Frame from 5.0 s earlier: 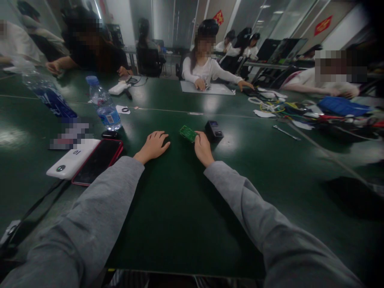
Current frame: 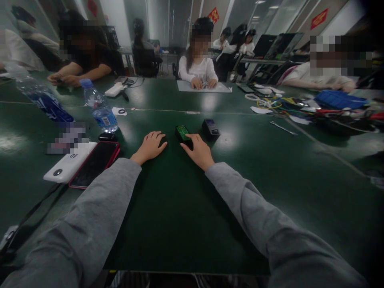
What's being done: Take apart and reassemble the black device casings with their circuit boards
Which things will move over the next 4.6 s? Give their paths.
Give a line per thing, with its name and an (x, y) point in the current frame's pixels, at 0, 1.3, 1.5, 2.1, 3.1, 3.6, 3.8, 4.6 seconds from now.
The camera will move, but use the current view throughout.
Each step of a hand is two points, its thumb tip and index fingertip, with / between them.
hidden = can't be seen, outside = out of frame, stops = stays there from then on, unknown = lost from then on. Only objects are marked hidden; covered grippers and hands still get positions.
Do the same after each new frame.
black device casing: (211, 130) (210, 130) (208, 129) (196, 133) (199, 131) (200, 131) (200, 131) (197, 130)
right hand: (182, 144)/(186, 135) (206, 132)/(214, 122) (206, 135)/(211, 125) (196, 141)/(198, 129) (199, 139)/(202, 127) (184, 144)/(182, 138) (185, 145)/(181, 139) (198, 136)/(200, 125)

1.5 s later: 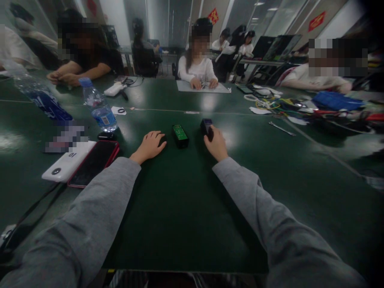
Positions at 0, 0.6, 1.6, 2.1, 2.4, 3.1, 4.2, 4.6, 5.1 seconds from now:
black device casing: (207, 129) (196, 132) (198, 131) (200, 130) (200, 130) (197, 130) (196, 131) (196, 131) (215, 128)
right hand: (206, 135)/(210, 125) (196, 141)/(197, 129) (199, 139)/(202, 127) (183, 144)/(181, 138) (184, 145)/(181, 138) (198, 136)/(200, 125) (196, 139)/(198, 128) (195, 140)/(198, 128) (217, 136)/(221, 126)

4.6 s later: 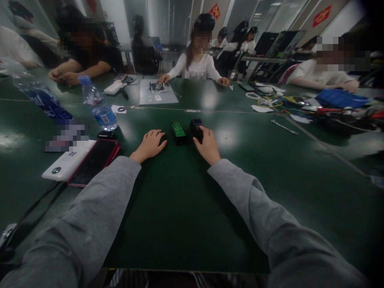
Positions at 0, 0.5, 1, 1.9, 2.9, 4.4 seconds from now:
black device casing: (197, 130) (216, 127) (228, 127) (205, 131) (235, 122) (206, 131)
right hand: (196, 138)/(199, 127) (218, 135)/(222, 124) (227, 134)/(232, 124) (208, 139)/(209, 129) (234, 123)/(244, 116) (207, 133)/(214, 131)

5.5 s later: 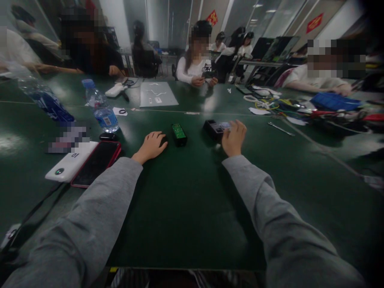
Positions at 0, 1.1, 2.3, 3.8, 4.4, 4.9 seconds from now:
green circuit board with small screen: (179, 131) (178, 130) hidden hidden hidden (197, 128)
black device casing: (179, 135) (178, 135) (181, 134) (192, 131) (199, 127) (182, 133)
right hand: (225, 130)/(227, 123) (177, 142)/(177, 134) (183, 139)/(182, 132) (192, 137)/(196, 128) (200, 133)/(203, 124) (182, 140)/(184, 131)

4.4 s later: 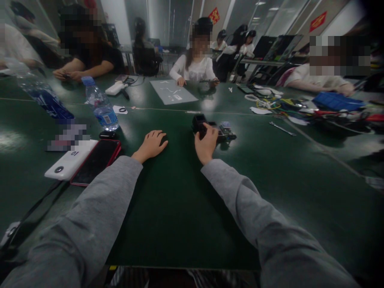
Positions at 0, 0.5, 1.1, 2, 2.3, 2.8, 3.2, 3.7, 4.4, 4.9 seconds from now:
black device casing: (200, 126) (182, 132) stops
right hand: (200, 132)/(204, 123) (183, 138)/(185, 130) (181, 136)/(188, 127) (181, 137)/(184, 127) (180, 140)/(179, 130) (180, 138)/(180, 128) (187, 133)/(190, 127) (178, 139)/(180, 129) (184, 135)/(182, 132) (187, 134)/(186, 130)

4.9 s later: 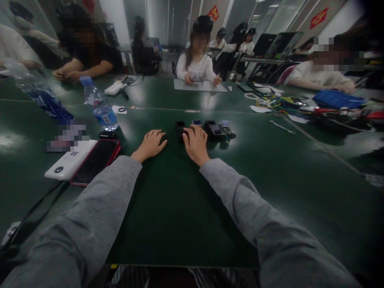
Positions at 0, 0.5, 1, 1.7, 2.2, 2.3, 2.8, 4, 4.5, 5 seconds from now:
right hand: (185, 134)/(184, 130) (236, 131)/(238, 126) (225, 140)/(225, 131) (232, 134)/(233, 132) (230, 133)/(232, 133) (228, 135)/(233, 132) (230, 134)/(234, 132) (238, 133)/(240, 131) (241, 134)/(238, 136) (238, 132)/(239, 133)

